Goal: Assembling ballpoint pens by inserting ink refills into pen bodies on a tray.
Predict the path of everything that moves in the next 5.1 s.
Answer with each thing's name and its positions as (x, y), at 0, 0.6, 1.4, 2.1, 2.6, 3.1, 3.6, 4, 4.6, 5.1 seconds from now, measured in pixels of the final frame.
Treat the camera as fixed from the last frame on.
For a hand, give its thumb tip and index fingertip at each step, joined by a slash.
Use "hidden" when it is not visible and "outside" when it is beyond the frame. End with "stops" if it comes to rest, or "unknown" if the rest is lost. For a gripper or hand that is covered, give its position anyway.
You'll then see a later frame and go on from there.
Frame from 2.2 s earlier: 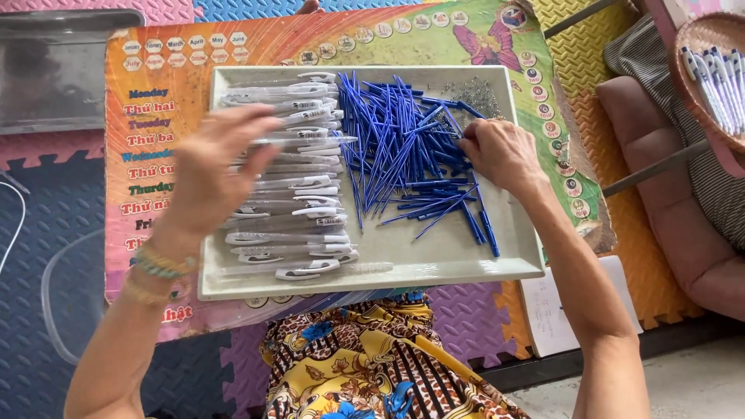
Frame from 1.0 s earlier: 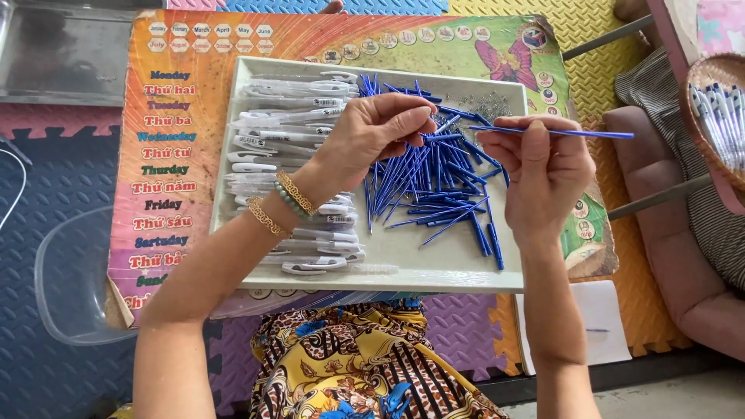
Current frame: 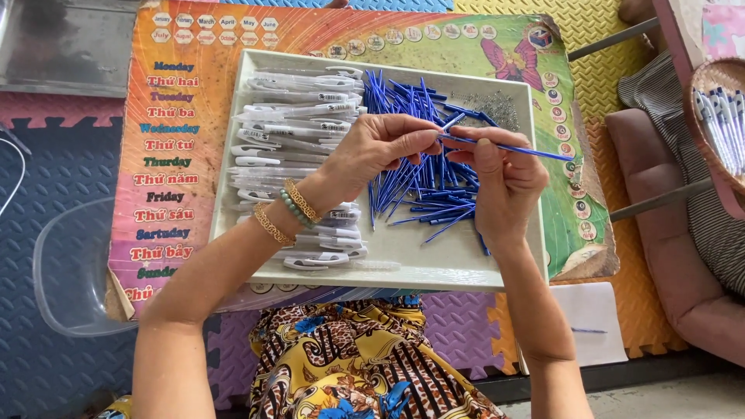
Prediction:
thin blue ink refill: (505, 147) (512, 157) (509, 207) (508, 187) (385, 164) hidden hidden hidden hidden hidden
clear pen barrel with white clip: (293, 261) (293, 261) (313, 134) (375, 185) (376, 171) (337, 138) (339, 155) (348, 165) (339, 158) (344, 163)
blue pen plunger tube: hidden hidden hidden hidden hidden hidden (450, 208) (420, 189) (394, 177) (399, 167)
tiny metal spring: (441, 136) (450, 158) (437, 189) hidden hidden hidden hidden hidden hidden hidden
left hand: (430, 135)/(439, 128) (380, 250)/(379, 249) (268, 113)/(267, 92) (341, 196)/(338, 178) (374, 203)/(386, 172) (341, 149)/(350, 126) (352, 164)/(353, 126) (364, 181)/(370, 155) (359, 172)/(361, 169) (359, 172)/(369, 168)
right hand: (486, 138)/(475, 134) (499, 154)/(487, 151) (495, 206)/(491, 193) (494, 185)/(481, 178) (424, 168)/(415, 133) (443, 215)/(440, 207) (446, 231)/(441, 219) (411, 192)/(401, 180) (409, 188)/(397, 165) (433, 162)/(425, 151)

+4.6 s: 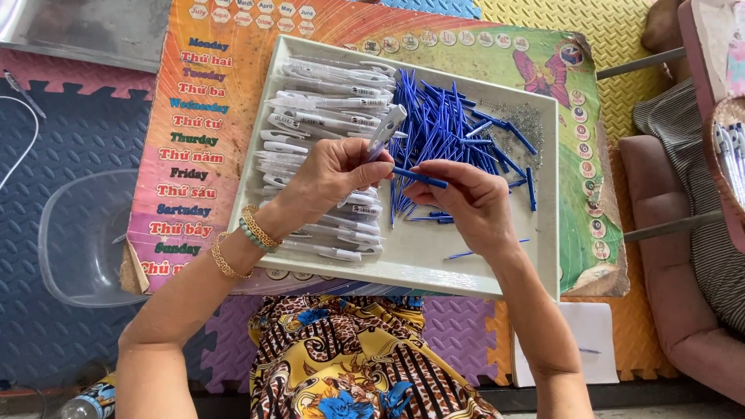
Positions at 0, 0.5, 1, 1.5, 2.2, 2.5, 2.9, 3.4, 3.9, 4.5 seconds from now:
clear pen barrel with white clip: (372, 152) (376, 158) (374, 170) (370, 170) (366, 167) (365, 170) (369, 173) (367, 170) stops
blue pen plunger tube: (419, 177) (426, 167) (452, 149) (446, 150) (444, 146) (438, 152) stops
left hand: (390, 168)/(391, 166) (390, 168)/(397, 165) (386, 179)/(399, 150) (381, 180)/(393, 152) (377, 178)/(388, 151) (378, 182)/(391, 156) (382, 184)/(395, 160) (380, 181)/(392, 158) stops
right hand: (433, 189)/(424, 165) (461, 165)/(453, 154) (495, 142)/(494, 140) (481, 144)/(481, 138) (486, 137)/(484, 134) (469, 142)/(470, 139) (464, 150)/(467, 146) (462, 149)/(464, 145) (469, 143)/(471, 142) (452, 148)/(456, 142)

